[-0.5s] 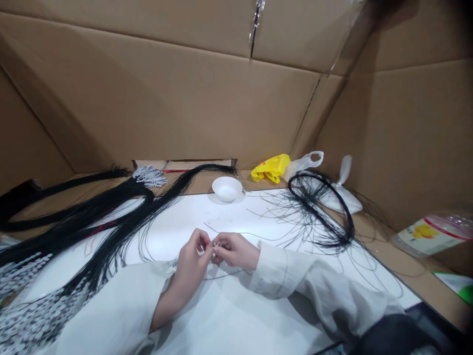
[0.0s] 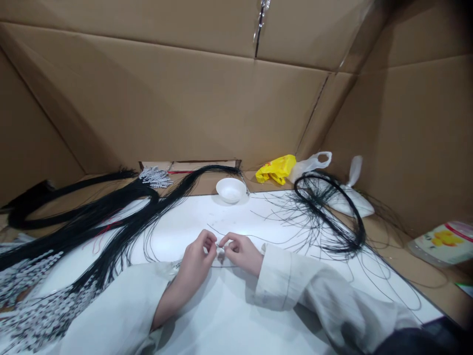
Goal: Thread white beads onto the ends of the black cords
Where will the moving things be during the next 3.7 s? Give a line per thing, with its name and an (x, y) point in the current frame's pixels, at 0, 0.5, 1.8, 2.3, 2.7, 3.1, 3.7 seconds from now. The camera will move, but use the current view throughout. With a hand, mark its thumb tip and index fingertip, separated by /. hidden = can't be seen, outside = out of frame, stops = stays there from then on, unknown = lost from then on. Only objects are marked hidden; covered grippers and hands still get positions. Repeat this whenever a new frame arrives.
black cord with white beads: (219, 247) (224, 235) (222, 247) stops
left hand: (212, 241)/(213, 241) (211, 224)/(211, 227) (219, 252)/(216, 253) (223, 251)/(220, 250) stops
right hand: (226, 251)/(221, 249) (228, 233)/(230, 239) (222, 251)/(222, 254) stops

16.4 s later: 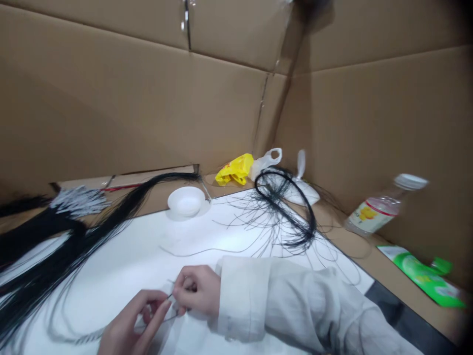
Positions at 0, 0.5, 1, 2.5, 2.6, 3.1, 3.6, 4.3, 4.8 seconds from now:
left hand: (172, 305)/(165, 304) (164, 300)/(167, 299) (167, 298)/(168, 301) (169, 299)/(170, 302) (166, 302)/(168, 303) (166, 304)/(169, 305) (170, 305)/(170, 308) (165, 306)/(165, 297) (164, 309)/(163, 300)
right hand: (178, 294)/(177, 296) (173, 289)/(176, 293) (173, 293)/(176, 296) (172, 298)/(175, 299) (173, 299)/(176, 299) (179, 303)/(176, 301) (176, 309)/(174, 308) (170, 308)/(167, 302) (175, 309)/(168, 306)

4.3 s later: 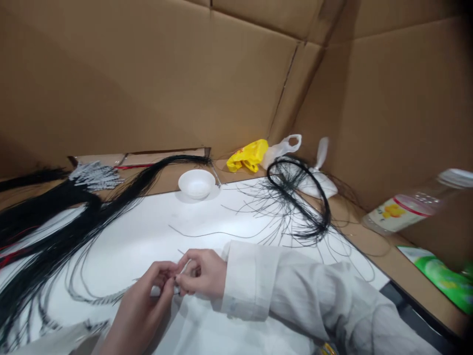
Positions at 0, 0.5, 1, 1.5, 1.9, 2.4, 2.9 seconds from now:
black cord with white beads: (177, 275) (177, 277) (174, 269) (178, 265) (178, 261) (176, 269) (181, 264)
left hand: (175, 280)/(174, 272) (173, 282)/(172, 274) (163, 276)/(161, 270) (159, 272)/(161, 269) (153, 268)/(155, 267) (162, 274)/(166, 272) (158, 273)/(165, 271)
right hand: (179, 282)/(176, 276) (183, 284)/(177, 280) (180, 272)/(180, 271) (189, 266)/(187, 263) (194, 264)/(191, 256) (181, 273)/(180, 275) (185, 259)/(183, 276)

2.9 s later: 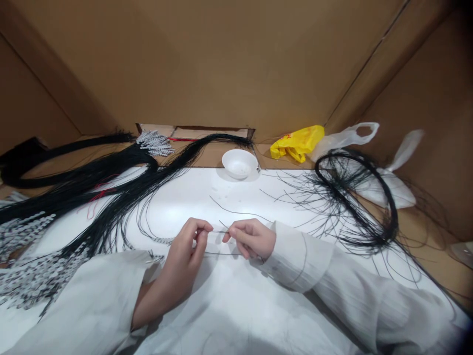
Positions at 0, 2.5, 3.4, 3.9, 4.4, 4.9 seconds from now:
black cord with white beads: (223, 231) (233, 228) (239, 222) (231, 230) stops
right hand: (228, 227)/(223, 242) (239, 230)/(234, 229) (240, 221)/(239, 221) (235, 231)/(235, 232) (232, 237)/(234, 237) (237, 237)/(238, 237)

